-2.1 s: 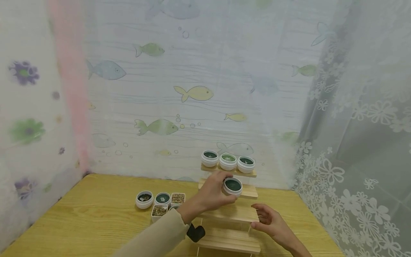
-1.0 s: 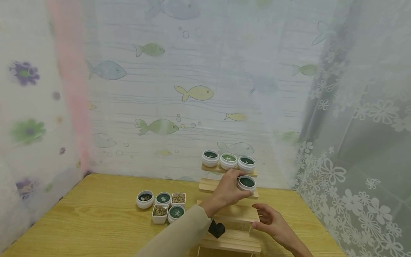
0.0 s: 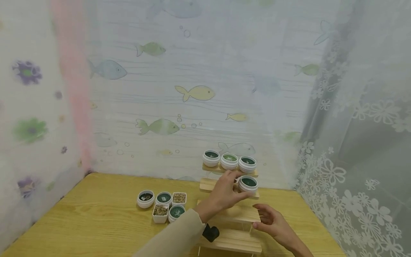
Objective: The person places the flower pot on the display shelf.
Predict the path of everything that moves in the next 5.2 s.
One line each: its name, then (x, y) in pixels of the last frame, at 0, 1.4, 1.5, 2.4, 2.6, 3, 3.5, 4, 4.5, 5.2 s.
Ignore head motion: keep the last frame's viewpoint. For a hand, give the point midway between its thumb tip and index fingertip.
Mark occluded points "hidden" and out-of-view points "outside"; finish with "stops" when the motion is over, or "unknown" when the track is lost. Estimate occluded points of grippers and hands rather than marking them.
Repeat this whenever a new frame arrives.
left hand: (245, 185) (178, 202) (176, 203) (165, 207) (164, 209) (163, 211) (163, 212) (162, 214) (161, 212) (163, 205)

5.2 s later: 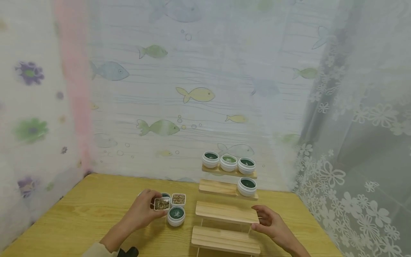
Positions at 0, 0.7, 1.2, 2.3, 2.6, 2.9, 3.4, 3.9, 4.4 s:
square white pot with pebbles: (162, 206) (187, 193) (209, 188) (230, 183) stops
left hand: (164, 205) (189, 192) (211, 188) (230, 183) (231, 182) (230, 181) (229, 181) (216, 184) (198, 194)

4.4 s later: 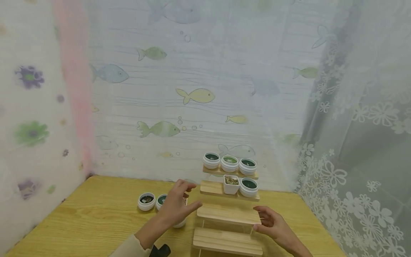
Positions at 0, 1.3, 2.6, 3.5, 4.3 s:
round white pot with teal inside: (180, 221) (178, 217) (178, 217) (178, 214) (184, 195)
left hand: (198, 195) (181, 213) (180, 216) (180, 213) (184, 193)

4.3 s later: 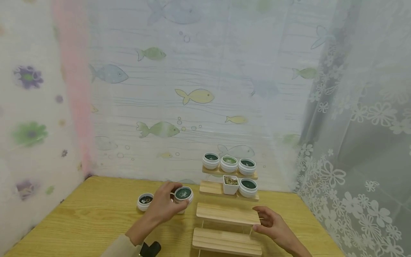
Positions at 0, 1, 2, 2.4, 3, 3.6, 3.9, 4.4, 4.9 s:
round white pot with teal inside: (183, 196) (207, 181) stops
left hand: (184, 194) (209, 181) (211, 180) (210, 179) (196, 188) (177, 197) (168, 195) (159, 193) (153, 194)

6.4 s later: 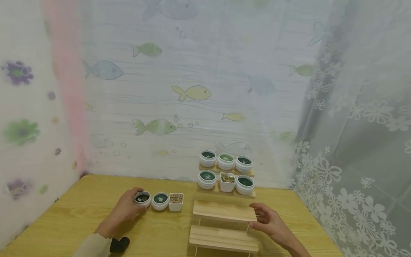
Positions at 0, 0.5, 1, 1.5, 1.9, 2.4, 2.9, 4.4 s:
round white pot with dark inside: (143, 199) (141, 198) (147, 191) (161, 193) (170, 195) (182, 199) (199, 203) (241, 207)
left hand: (144, 199) (143, 197) (149, 190) (163, 191) (172, 195) (184, 199) (201, 202) (242, 207)

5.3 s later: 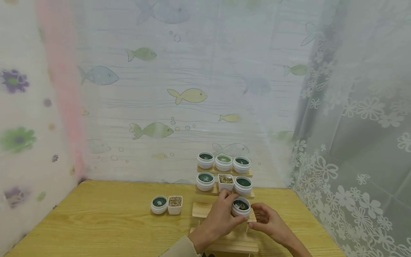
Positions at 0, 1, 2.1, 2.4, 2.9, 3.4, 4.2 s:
left hand: (241, 207) (217, 209) (167, 197) (164, 197) (162, 199) (161, 202) (160, 203)

